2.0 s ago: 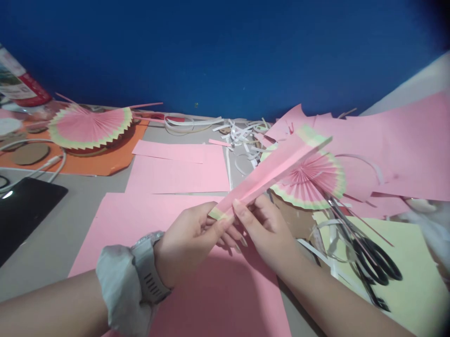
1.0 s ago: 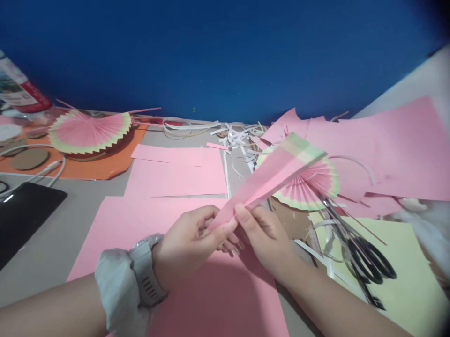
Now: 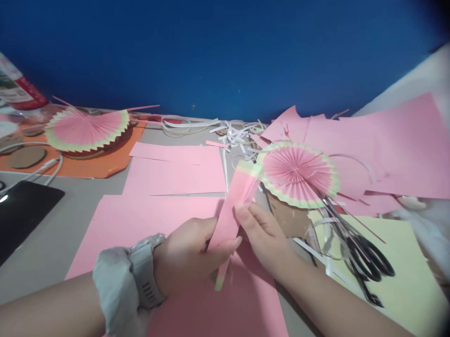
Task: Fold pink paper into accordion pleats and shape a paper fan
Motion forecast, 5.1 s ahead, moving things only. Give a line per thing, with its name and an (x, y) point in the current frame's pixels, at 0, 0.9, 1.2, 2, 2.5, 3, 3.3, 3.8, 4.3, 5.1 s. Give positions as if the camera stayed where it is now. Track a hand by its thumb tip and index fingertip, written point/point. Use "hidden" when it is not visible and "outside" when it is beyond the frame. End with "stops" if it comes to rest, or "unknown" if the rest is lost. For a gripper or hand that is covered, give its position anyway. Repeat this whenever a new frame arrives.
folded pink paper strip with green ends: (231, 217) (225, 240) (220, 248) (216, 247) (226, 242) (235, 234) (240, 233) (243, 221) (238, 213) (244, 227)
left hand: (239, 241)/(231, 285) (239, 242)/(237, 275) (239, 237)/(237, 273) (245, 245)/(247, 253) (250, 250)/(239, 277) (247, 257)/(219, 294) (252, 267)/(243, 292) (248, 261)/(240, 263) (246, 246)/(226, 276) (246, 272)/(238, 276)
right hand: (235, 207)/(237, 231) (241, 200)/(240, 217) (238, 202)/(241, 219) (240, 196)/(243, 226) (246, 193)/(253, 221) (266, 182)/(269, 209) (271, 180)/(264, 199) (277, 180)/(267, 200) (247, 195)/(247, 217) (263, 181)/(265, 199)

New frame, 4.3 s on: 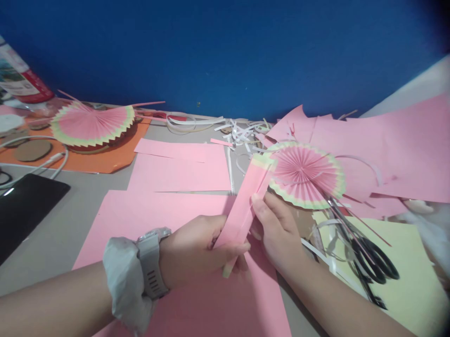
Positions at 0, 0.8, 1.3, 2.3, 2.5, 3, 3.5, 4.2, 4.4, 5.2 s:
folded pink paper strip with green ends: (243, 212) (249, 226) (250, 230) (250, 216) (230, 192) (191, 173) (197, 167) (210, 187) (200, 182) (218, 232)
left hand: (252, 244)/(230, 274) (251, 270)/(242, 274) (260, 289)/(241, 281) (260, 303)/(242, 272) (255, 243)/(247, 251) (227, 200)/(240, 223) (218, 193)/(230, 191) (226, 200)/(222, 198) (223, 195)/(224, 194) (248, 230)/(243, 194)
right hand: (253, 194)/(252, 216) (269, 181)/(272, 198) (276, 179)/(262, 181) (291, 176)/(263, 190) (277, 188)/(252, 195) (233, 209)/(233, 210) (233, 208)/(230, 207) (229, 212)/(231, 223) (228, 211)/(227, 220) (260, 184)/(258, 192)

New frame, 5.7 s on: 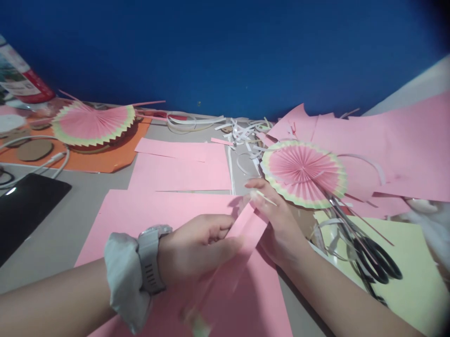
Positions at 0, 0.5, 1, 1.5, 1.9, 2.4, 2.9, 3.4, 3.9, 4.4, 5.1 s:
folded pink paper strip with green ends: (229, 259) (233, 212) (238, 208) (225, 211) (238, 214) (232, 210) (228, 216) (229, 216) (227, 224) (227, 220) (226, 227)
left hand: (246, 229)/(240, 249) (235, 210)/(230, 230) (235, 211)/(229, 226) (229, 211)/(230, 226) (233, 211)/(230, 223) (225, 204)/(224, 227) (228, 206)/(223, 229) (233, 211)/(232, 240) (236, 213)/(245, 239) (232, 205)/(233, 226) (228, 206)/(226, 219)
right hand: (254, 193)/(247, 185) (237, 209)/(242, 229) (238, 212)/(241, 231) (233, 219)/(238, 236) (237, 217)/(230, 230) (235, 205)/(243, 226) (232, 208)/(250, 229) (228, 229)/(226, 245) (242, 201)/(245, 210) (240, 202)/(239, 221) (235, 211)/(233, 223)

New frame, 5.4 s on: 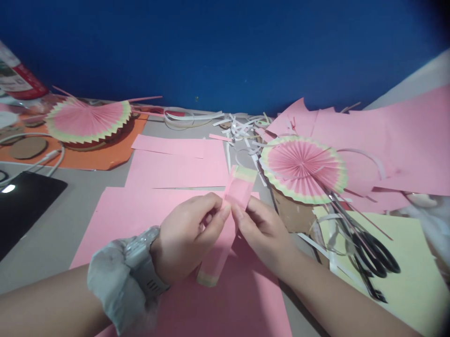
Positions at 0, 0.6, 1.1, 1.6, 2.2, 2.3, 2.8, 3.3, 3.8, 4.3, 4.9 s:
folded pink paper strip with green ends: (226, 226) (225, 228) (228, 237) (230, 243) (228, 246) (227, 243) (230, 240) (235, 254) (238, 263) (237, 279) (237, 288)
left hand: (227, 208)/(218, 225) (227, 207)/(219, 223) (225, 209)/(213, 234) (241, 214)/(224, 228) (239, 214)/(222, 227) (235, 210)/(218, 227) (229, 205)/(213, 226) (230, 206)/(228, 224) (231, 210)/(241, 231) (233, 221)/(226, 241) (233, 236)/(241, 248)
right hand: (233, 207)/(237, 223) (231, 208)/(234, 223) (232, 211)/(238, 230) (233, 211)/(218, 215) (232, 210)/(224, 224) (231, 210)/(224, 223) (231, 206)/(238, 223) (230, 208)/(236, 225) (234, 205)/(248, 224) (233, 219)/(244, 236) (240, 238)/(255, 258)

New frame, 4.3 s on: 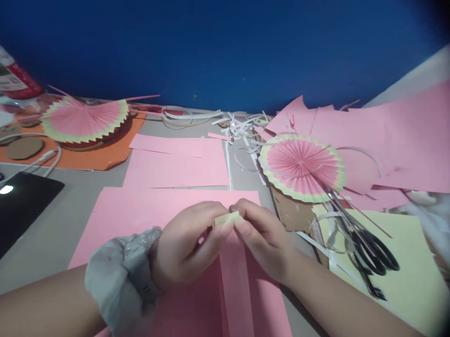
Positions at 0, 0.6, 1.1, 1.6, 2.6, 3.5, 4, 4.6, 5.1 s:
folded pink paper strip with green ends: (236, 279) (236, 287) (236, 288) (220, 276) (226, 271) (221, 269) (221, 271) (225, 273) (223, 275)
left hand: (232, 221)/(225, 240) (232, 235)/(239, 247) (235, 245)/(242, 249) (227, 216)/(229, 231) (228, 207)/(213, 227) (221, 198)/(208, 224) (225, 200)/(208, 223) (228, 206)/(222, 220) (222, 201)/(212, 220)
right hand: (232, 218)/(243, 235) (239, 238)/(254, 257) (236, 240)/(266, 258) (232, 217)/(246, 236) (232, 204)/(242, 223) (228, 204)/(240, 223) (232, 201)/(241, 222) (232, 203)/(244, 224) (228, 205)/(243, 225)

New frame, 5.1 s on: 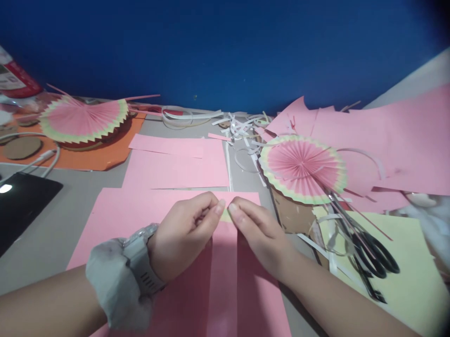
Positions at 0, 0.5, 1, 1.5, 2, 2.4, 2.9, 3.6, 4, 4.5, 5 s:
folded pink paper strip with green ends: (224, 278) (224, 269) (222, 261) (224, 258) (218, 255) (218, 250) (213, 250) (217, 234) (218, 233) (219, 231) (226, 218)
left hand: (223, 203)/(213, 222) (227, 202)/(219, 217) (220, 199)/(209, 213) (227, 206)/(209, 228) (225, 202)/(216, 227) (221, 200)/(211, 223) (219, 198)/(207, 220) (224, 200)/(211, 224) (224, 202)/(223, 226) (222, 199)/(220, 220) (229, 206)/(226, 228)
right hand: (229, 207)/(243, 227) (230, 204)/(242, 221) (227, 208)/(242, 225) (230, 202)/(240, 221) (233, 200)/(241, 220) (227, 205)/(237, 223) (223, 211)/(230, 225) (228, 203)/(235, 219) (227, 204)/(237, 219) (220, 212)/(232, 226) (232, 202)/(240, 220)

